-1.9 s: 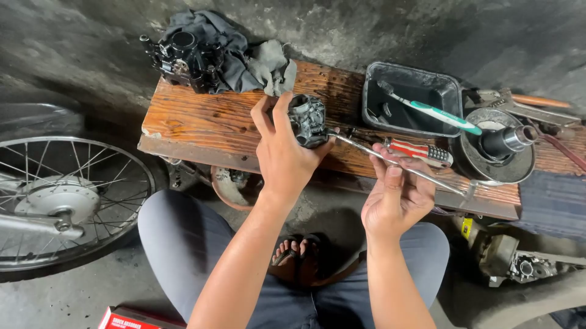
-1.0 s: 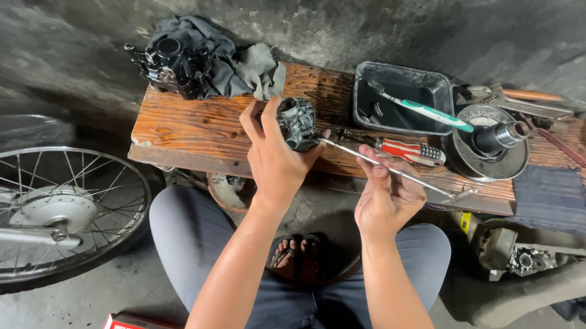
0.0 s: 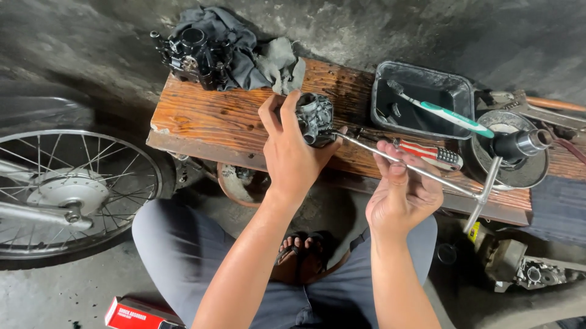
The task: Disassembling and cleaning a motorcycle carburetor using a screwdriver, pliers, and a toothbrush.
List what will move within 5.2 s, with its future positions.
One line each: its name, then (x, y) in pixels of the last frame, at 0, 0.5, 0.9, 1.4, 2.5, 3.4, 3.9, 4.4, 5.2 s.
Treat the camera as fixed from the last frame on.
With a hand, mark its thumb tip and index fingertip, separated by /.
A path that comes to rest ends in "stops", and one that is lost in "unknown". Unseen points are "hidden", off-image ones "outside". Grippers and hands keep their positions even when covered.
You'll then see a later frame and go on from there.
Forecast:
grey metal carburetor: (315, 120) (314, 121) (313, 121) (315, 121) (325, 130) (324, 135) stops
steel T-handle socket wrench: (414, 169) (445, 105) (316, 33) (319, 56) (332, 60) stops
left hand: (340, 136)/(295, 92) (340, 136)/(294, 93) (338, 137)/(291, 93) (339, 135)/(293, 93) (339, 145)/(332, 104) (328, 160)/(336, 114) (332, 158)/(337, 113) (331, 158)/(338, 114) (331, 153)/(336, 115)
right hand: (400, 164)/(406, 160) (407, 94)/(416, 85) (331, 46)/(322, 37) (339, 65)/(335, 63) (344, 149)/(348, 150) (342, 157)/(346, 156) (341, 156)/(345, 155) (342, 158)/(346, 152) (356, 154)/(359, 150)

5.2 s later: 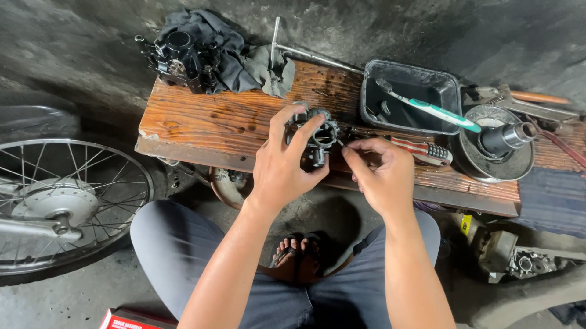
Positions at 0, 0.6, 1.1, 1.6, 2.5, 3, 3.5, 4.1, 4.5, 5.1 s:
grey metal carburetor: (317, 136) (315, 135) (313, 132) (308, 125) (317, 94) (327, 110) (330, 112) (333, 106) (331, 116) (317, 116)
small brass jet: (341, 143) (349, 131) hidden hidden (340, 122) hidden hidden hidden hidden hidden
left hand: (323, 152)/(326, 115) (321, 153)/(323, 117) (322, 150)/(305, 105) (313, 141)/(292, 98) (317, 116)/(313, 75) (336, 138)/(290, 74) (338, 141)/(309, 89) (334, 136)/(310, 88) (348, 144)/(315, 71) (334, 133)/(312, 81)
right hand: (348, 152)/(351, 149) (352, 140)/(356, 139) (344, 129)/(352, 135) (346, 144)/(346, 143) (352, 144)/(349, 142) (362, 142)/(350, 132) (354, 145)/(353, 128) (346, 146)/(366, 104) (344, 150)/(365, 105) (432, 147)/(435, 140)

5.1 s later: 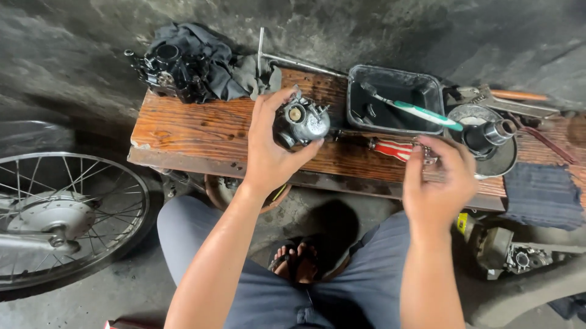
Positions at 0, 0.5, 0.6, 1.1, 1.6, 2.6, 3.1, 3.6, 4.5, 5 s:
screwdriver with American flag handle: (391, 149) (392, 150) (394, 151) (385, 149) (385, 147) (423, 125) stops
small needle screw: hidden hidden hidden (334, 161) (334, 161) (332, 148) (331, 142) (337, 142) hidden hidden
left hand: (321, 137)/(295, 89) (317, 143)/(303, 96) (316, 141)/(305, 97) (311, 137)/(302, 93) (309, 134)/(300, 91) (309, 135)/(303, 97) (310, 134)/(303, 97) (314, 135)/(314, 106) (336, 176)/(321, 175) (300, 166)/(297, 158)
right hand: (415, 146)/(417, 139) (397, 167)/(412, 144) (401, 168)/(419, 144) (392, 165)/(407, 144) (388, 162)/(405, 143) (332, 166)/(332, 163) (340, 144)/(339, 138) (343, 145)/(342, 137) (358, 159)/(356, 153) (328, 159)/(328, 157)

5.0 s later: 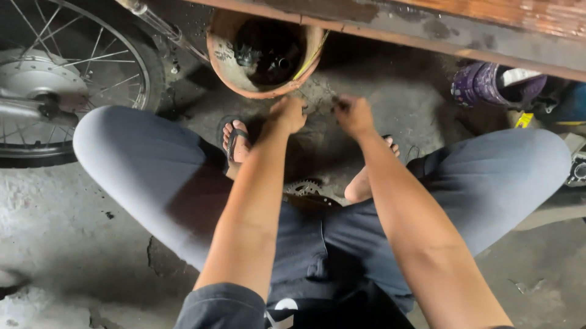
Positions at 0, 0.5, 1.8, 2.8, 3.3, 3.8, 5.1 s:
screwdriver with American flag handle: (450, 36) (450, 36) (450, 36) (450, 36) (450, 36) (450, 36) (458, 54)
left hand: (306, 115)/(304, 106) (298, 114)/(294, 124) (316, 160)/(320, 149) (401, 68)/(400, 66) (368, 3)/outside (363, 6)/(369, 1) (358, 43)/(363, 21)
right hand: (337, 105)/(336, 104) (329, 129)/(325, 125) (330, 153)/(340, 143) (398, 93)/(400, 88) (423, 71)/(423, 62) (425, 63)/(427, 56) (449, 77)/(470, 53)

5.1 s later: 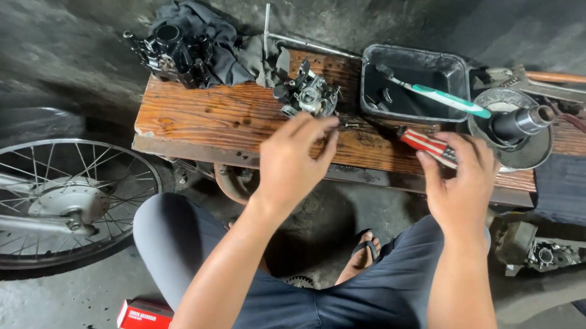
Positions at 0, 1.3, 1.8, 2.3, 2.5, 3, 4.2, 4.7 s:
screwdriver with American flag handle: (423, 143) (446, 150) stops
left hand: (330, 134)/(333, 119) (331, 128)/(328, 123) (335, 132)/(333, 123) (339, 132)/(338, 127) (339, 132)/(338, 127) (341, 134)/(340, 129) (321, 128)/(320, 114) (312, 124)/(308, 111)
right hand: (419, 155)/(436, 136) (358, 98)/(353, 90) (366, 98)/(369, 86) (365, 128)/(369, 123) (365, 125)/(368, 122) (359, 133)/(362, 127) (350, 116)/(349, 116) (350, 121)/(353, 112)

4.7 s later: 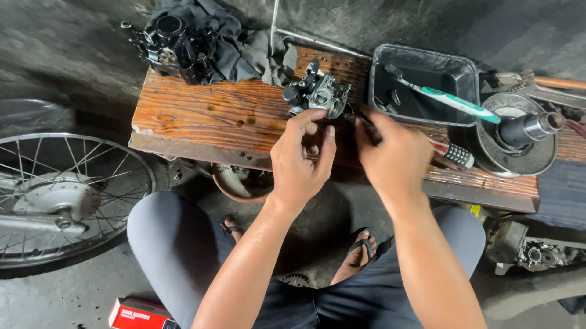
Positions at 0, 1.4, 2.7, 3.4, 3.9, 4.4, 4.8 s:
grey metal carburetor: (319, 92) (322, 97) (323, 105) stops
screwdriver with American flag handle: (440, 148) (392, 134) (387, 135) (389, 138) (392, 136) (403, 132) (404, 128)
left hand: (326, 126)/(323, 113) (335, 116)/(331, 76) (336, 118)/(335, 82) (338, 117)/(337, 83) (342, 115)/(340, 83) stops
right hand: (361, 123)/(364, 114) (399, 156)/(410, 135) (391, 154)/(403, 138) (402, 140)/(396, 143) (387, 145)/(401, 123) (445, 136)/(449, 114) (444, 137)/(445, 118)

